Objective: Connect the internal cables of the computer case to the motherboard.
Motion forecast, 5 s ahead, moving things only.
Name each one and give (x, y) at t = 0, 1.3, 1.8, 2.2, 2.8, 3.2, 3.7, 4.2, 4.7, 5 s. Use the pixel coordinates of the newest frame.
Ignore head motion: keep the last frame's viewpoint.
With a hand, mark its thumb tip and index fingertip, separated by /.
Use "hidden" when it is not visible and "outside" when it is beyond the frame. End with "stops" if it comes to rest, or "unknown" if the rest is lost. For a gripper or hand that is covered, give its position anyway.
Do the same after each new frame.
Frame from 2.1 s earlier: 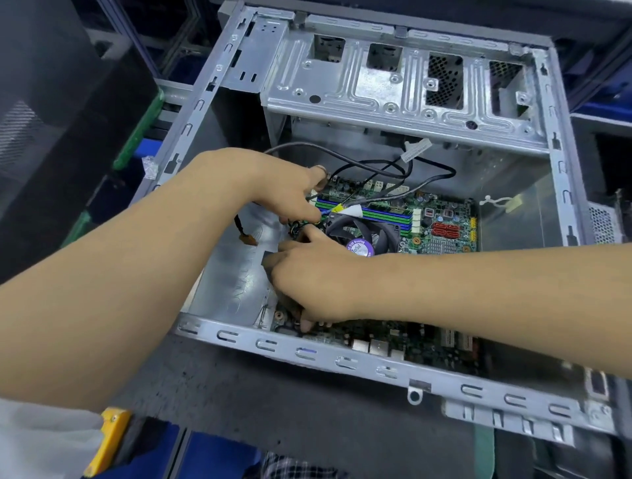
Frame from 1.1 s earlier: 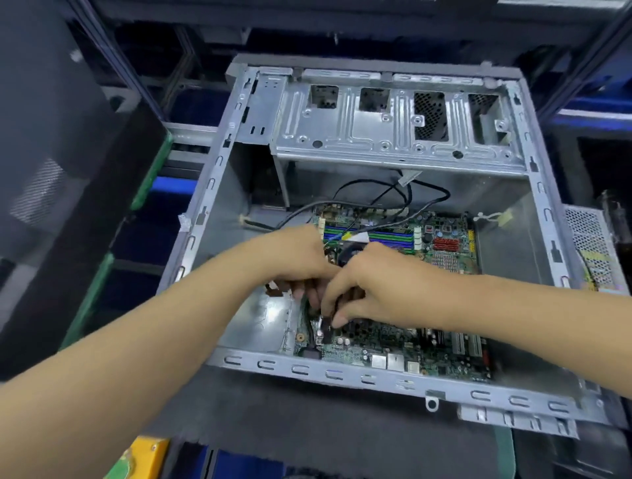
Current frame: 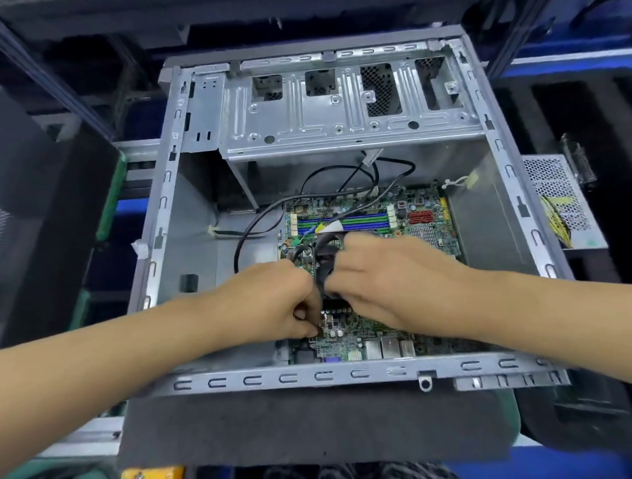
green motherboard with CPU fan: (375, 277) (376, 270) (369, 249) stops
left hand: (319, 326)/(323, 318) (326, 318)/(327, 317) (315, 305)/(314, 307) (307, 313)/(311, 310) (308, 310)/(308, 308) (309, 310)/(308, 310) (310, 303)/(306, 304) (311, 306)/(306, 304) (319, 306)/(313, 303) (308, 303)/(306, 304)
right hand: (344, 305)/(338, 289) (352, 304)/(329, 229) (342, 279)/(319, 200) stops

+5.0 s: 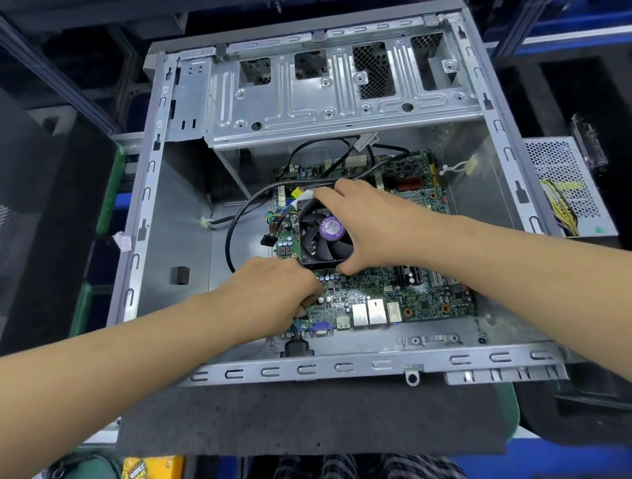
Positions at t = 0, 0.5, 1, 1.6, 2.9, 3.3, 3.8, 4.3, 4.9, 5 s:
left hand: (300, 295)/(297, 296) (309, 307)/(301, 298) (307, 315)/(304, 308) (312, 318)/(306, 312) (302, 310)/(304, 310) (305, 312)/(305, 312) (311, 312)/(306, 308) (309, 315)/(307, 313) stops

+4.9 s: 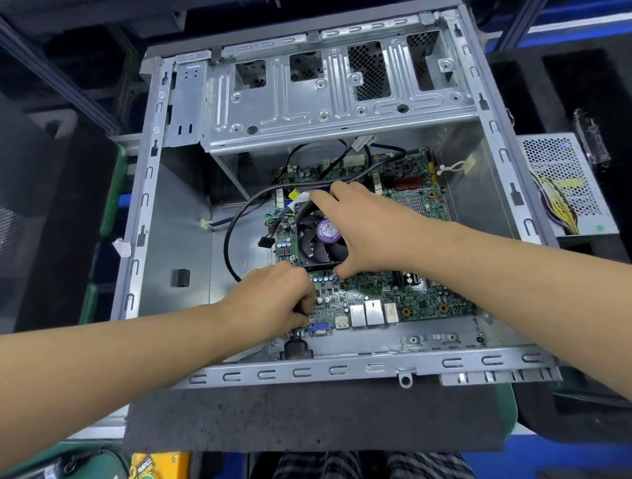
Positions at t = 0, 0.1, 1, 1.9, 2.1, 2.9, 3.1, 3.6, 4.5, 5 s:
green motherboard with CPU fan: (361, 245) (362, 245) (362, 243) (364, 264) (365, 264) (366, 268) stops
long black cable with orange connector: (257, 195) (257, 195) (257, 195) (262, 197) (262, 199) (263, 202) (263, 202) (266, 210) (273, 221) (274, 220)
left hand: (306, 316)/(304, 312) (307, 318)/(304, 314) (315, 315)/(298, 306) (311, 187)/(277, 192) (311, 164)/(279, 195) (317, 173)/(281, 193) (319, 177)/(288, 196) (342, 201)/(303, 215) (327, 233)/(278, 224) (326, 232)/(280, 227)
right hand: (334, 273)/(309, 192) (334, 274)/(309, 193) (333, 272)/(311, 194) (336, 295)/(315, 213) (339, 292)/(312, 211) (339, 298)/(325, 220) (336, 297)/(320, 218) (341, 301)/(326, 220) (357, 301)/(353, 231) (354, 302)/(343, 229)

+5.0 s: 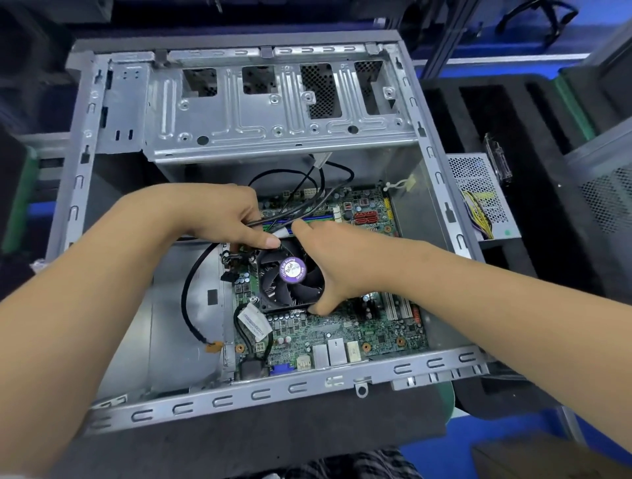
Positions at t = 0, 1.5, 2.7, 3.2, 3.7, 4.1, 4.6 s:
long black cable with orange connector: (225, 233) (203, 216) (186, 215) (183, 213) (183, 213) (184, 210) (184, 202)
gray cable with yellow connector: (311, 207) (251, 181) (243, 178) (244, 166) (244, 164) (225, 164) (251, 213)
black cable with white tag and black plug: (263, 226) (263, 226) (263, 226) (263, 226) (257, 227) (253, 228) (248, 229)
left hand: (281, 243)/(232, 240) (208, 186)/(218, 204) (171, 198)/(171, 195) (169, 198)/(170, 196) (173, 197)/(173, 197) stops
right hand: (310, 312)/(297, 240) (302, 206)/(250, 196) (230, 200)/(227, 199) (229, 206)/(237, 204) (238, 203)/(236, 199) (222, 200)/(225, 203) (231, 245)/(225, 245)

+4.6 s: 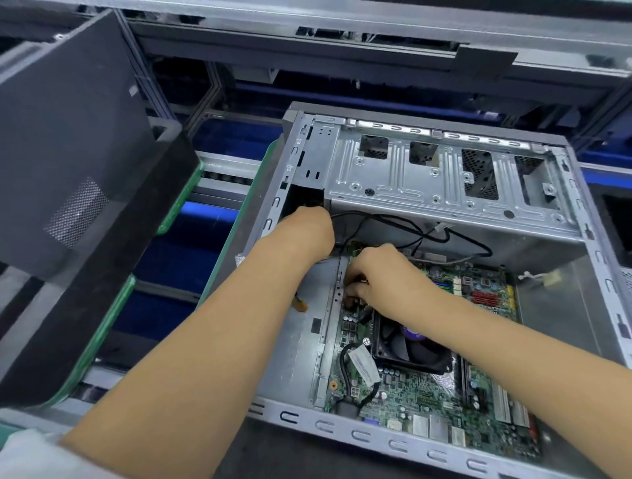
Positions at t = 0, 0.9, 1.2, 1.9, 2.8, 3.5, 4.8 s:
long black cable with orange connector: (318, 235) (321, 234) (323, 233) (320, 233) (318, 235) (317, 235) (335, 242)
gray cable with yellow connector: (430, 262) (430, 262) (430, 262) (430, 262) (430, 262) (430, 262) (489, 279)
black cable with white tag and black plug: (380, 277) (381, 276) (380, 277) (393, 281) (402, 283) (405, 282) (426, 290)
left hand: (316, 232)/(314, 232) (318, 233)/(314, 233) (320, 233)/(316, 234) (321, 231)/(316, 234) (319, 230)/(313, 234) (324, 229)/(316, 235) (344, 235)/(340, 241)
right hand: (353, 285)/(345, 283) (353, 288)/(348, 283) (353, 294)/(346, 293) (358, 287)/(349, 288) (359, 287)/(350, 293) (352, 288)/(342, 290) (489, 281)/(474, 275)

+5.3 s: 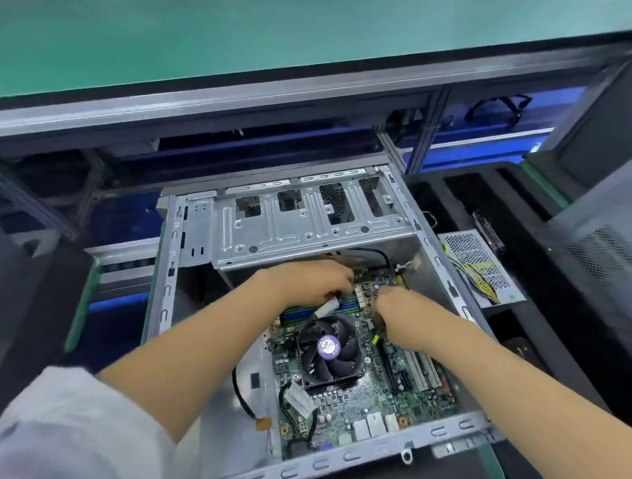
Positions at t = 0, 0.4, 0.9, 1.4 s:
long black cable with orange connector: (267, 311) (253, 310) (261, 314) (250, 313)
black cable with white tag and black plug: (327, 307) (323, 282) (365, 288) (369, 299)
left hand: (330, 290)/(350, 293) (323, 271)/(320, 283) (358, 301)/(356, 291) (369, 298)/(370, 299)
right hand: (391, 317)/(384, 321) (387, 328)/(391, 332) (376, 316)/(384, 287) (384, 299)/(385, 300)

